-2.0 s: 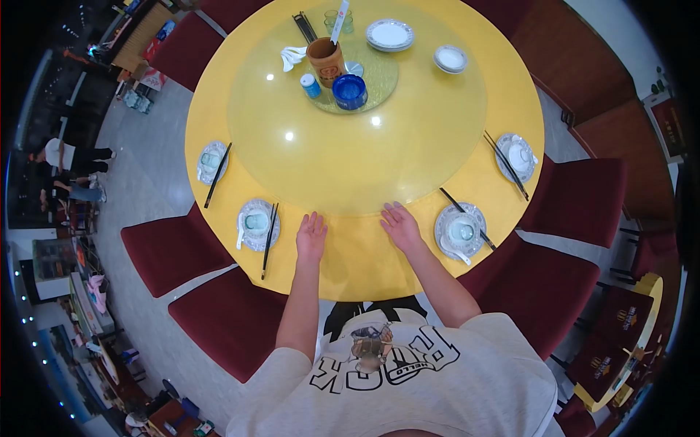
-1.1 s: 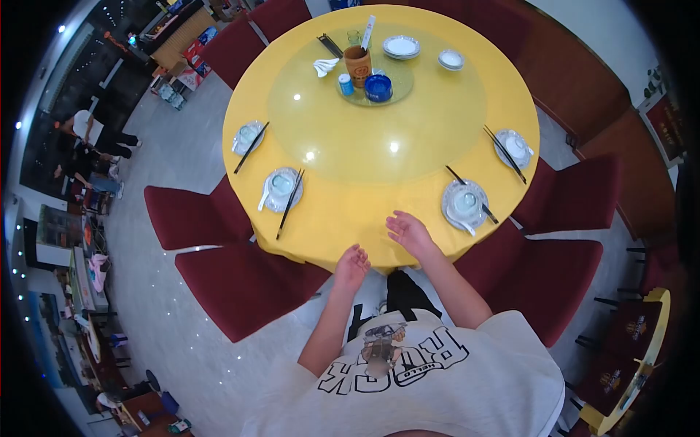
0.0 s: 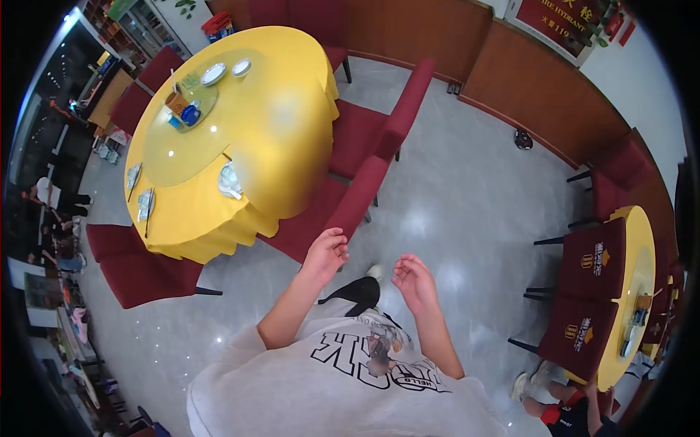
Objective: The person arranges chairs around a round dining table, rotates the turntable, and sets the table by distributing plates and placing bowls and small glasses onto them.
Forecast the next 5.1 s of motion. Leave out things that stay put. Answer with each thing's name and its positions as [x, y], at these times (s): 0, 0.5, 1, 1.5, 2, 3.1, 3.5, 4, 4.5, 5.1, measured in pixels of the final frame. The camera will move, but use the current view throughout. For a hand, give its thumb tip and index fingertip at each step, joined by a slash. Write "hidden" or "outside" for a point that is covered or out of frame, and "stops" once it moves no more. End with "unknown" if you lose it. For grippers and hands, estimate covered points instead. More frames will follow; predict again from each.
left hand: [340, 237]/[339, 232] [440, 108]/[439, 104] [425, 61]/[421, 59] [405, 33]/[403, 32] outside outside outside outside/[257, 1] outside/[257, 1] [239, 21]/[240, 22]
right hand: [405, 263]/[404, 258] [503, 164]/[502, 162] [457, 60]/[454, 60] [414, 18]/[412, 18] outside outside outside outside/[251, 3] [225, 14]/[226, 15] [206, 43]/[207, 44]

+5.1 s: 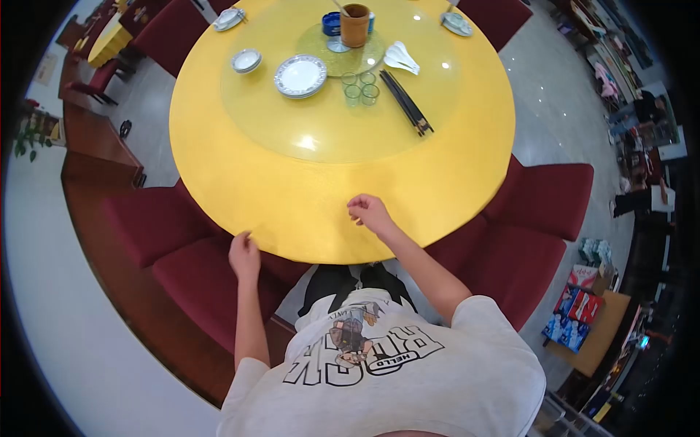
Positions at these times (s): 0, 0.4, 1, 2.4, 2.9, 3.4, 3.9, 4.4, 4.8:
white plate with patterned rim: [300, 74] [300, 74] [304, 75] [211, 141] stops
white plate with patterned rim: hidden hidden hidden [302, 79] [302, 79] [306, 79] [306, 81] [268, 158] [263, 191]
left hand: [249, 240]/[248, 233] [281, 106]/[274, 103] [284, 81]/[278, 84] [195, 153]/[196, 156] [191, 142]/[184, 146] [287, 82]/[280, 82] [286, 85]/[278, 85] [248, 168]/[244, 169] [244, 199]/[240, 199]
right hand: [349, 210]/[347, 207] [325, 123]/[330, 117] [322, 90]/[330, 91] [225, 137]/[229, 141] [235, 125]/[238, 126] [329, 92]/[336, 92] [327, 93]/[332, 93] [290, 164]/[295, 164] [285, 198]/[290, 196]

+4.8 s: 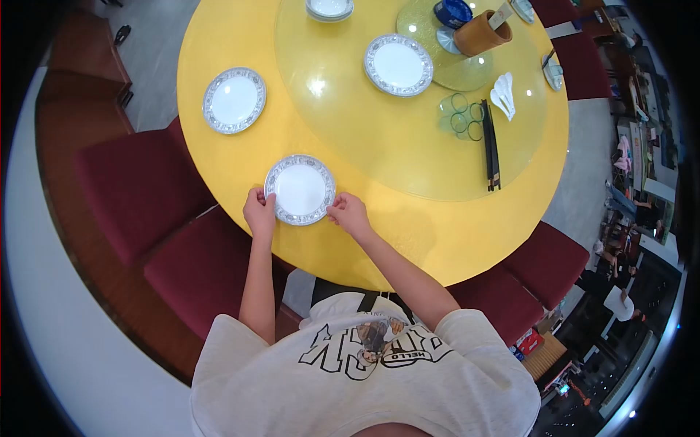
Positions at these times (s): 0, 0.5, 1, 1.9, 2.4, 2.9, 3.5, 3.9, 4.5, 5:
white plate with patterned rim: [398, 64] [398, 64] [398, 65] [411, 230] [459, 240] [467, 243] stops
white plate with patterned rim: hidden hidden hidden [401, 66] [401, 66] [401, 66] [401, 66] [395, 69] [416, 205] [533, 219]
left hand: [272, 193]/[266, 191] [349, 86]/[339, 81] [369, 58]/[361, 51] [392, 231]/[387, 220] [449, 239]/[445, 235] [444, 227]/[438, 223] [357, 63]/[346, 55] [358, 63]/[351, 60] [364, 209]/[361, 209] [514, 214]/[510, 209]
right hand: [328, 207]/[333, 207] [412, 105]/[415, 102] [417, 85]/[423, 83] [436, 250]/[438, 246] [475, 260]/[476, 259] [484, 264]/[486, 261] [406, 121]/[405, 116] [395, 95]/[398, 96] [417, 225]/[416, 227] [525, 233]/[522, 232]

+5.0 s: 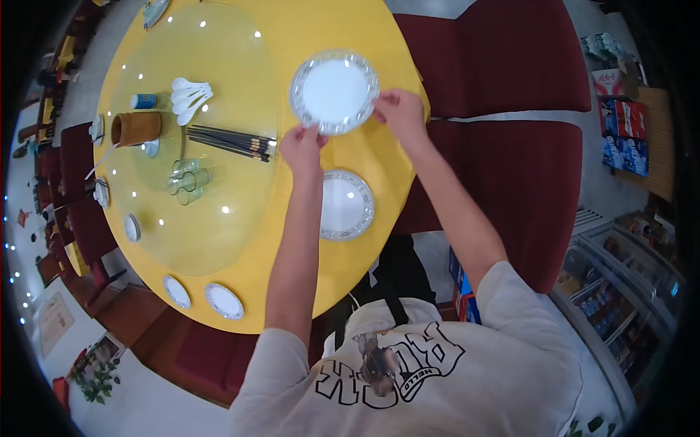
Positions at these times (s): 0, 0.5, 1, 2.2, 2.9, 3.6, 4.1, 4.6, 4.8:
white plate with patterned rim: [335, 92] [349, 63] stops
small white bowl: [131, 227] [131, 227] [131, 227] [131, 226] [167, 290] [173, 293] stops
small white bowl: hidden hidden hidden hidden [131, 236] [131, 236] [134, 225] [148, 265] [201, 295]
left hand: [314, 126]/[310, 125] [330, 91]/[328, 93] [273, 231]/[276, 225] [132, 233]/[134, 234] [170, 299]/[172, 299] [147, 280]/[148, 278] [135, 230]/[137, 234] [142, 271]/[145, 271] [207, 305]/[207, 307]
right hand: [373, 102]/[374, 103] [384, 73]/[383, 73] [367, 135]/[367, 136] [132, 216]/[135, 212] [165, 281]/[167, 278] [142, 235]/[146, 229] [131, 218]/[134, 209] [143, 251]/[146, 245] [202, 290]/[204, 286]

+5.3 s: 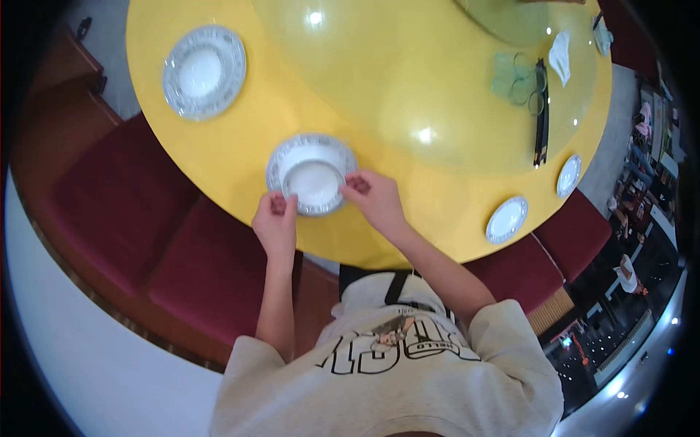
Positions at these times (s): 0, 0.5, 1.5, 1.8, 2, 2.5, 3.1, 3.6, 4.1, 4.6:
small white bowl: hidden outside [415, 76] [459, 189] [495, 231] [509, 226] [512, 229] [568, 193] [566, 177] [573, 181]
small white bowl: hidden outside [411, 81] [455, 191] [492, 232] [507, 227] [516, 226] stops
left hand: [292, 197]/[284, 198] outside [385, 66]/[374, 56] [435, 182]/[426, 172] [484, 226]/[482, 218] [504, 221]/[502, 216] [506, 223]/[505, 220] [566, 186]/[564, 180] [567, 170]/[564, 163] [541, 177]/[538, 172]
right hand: [345, 190]/[349, 184] outside [438, 94]/[442, 94] [476, 202]/[478, 197] [498, 240]/[500, 237] [511, 234]/[510, 233] [515, 238]/[518, 237] [572, 204]/[570, 203] [571, 187]/[569, 185] [582, 197]/[580, 194]

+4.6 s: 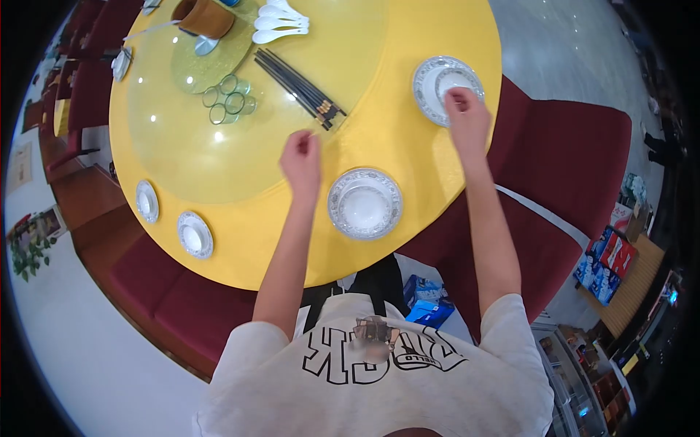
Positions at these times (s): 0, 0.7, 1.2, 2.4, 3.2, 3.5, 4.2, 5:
small green drinking glass: [220, 114] [224, 114] [166, 220] [142, 204] stops
small green drinking glass: [237, 104] [237, 104] [237, 104] [237, 104] [239, 101] [253, 96] [237, 210] [195, 247]
left hand: [314, 136]/[309, 134] [240, 116]/[218, 112] [176, 223]/[161, 218] [143, 206]/[134, 205] [192, 155]/[185, 148] [223, 168]/[220, 159] [213, 229]/[224, 217] [190, 257]/[176, 251]
right hand: [447, 95]/[449, 94] [278, 172]/[280, 169] [164, 228]/[161, 208] [144, 206]/[137, 200] [217, 122]/[210, 98] [233, 117]/[241, 90] [219, 228]/[228, 204] [193, 255]/[180, 244]

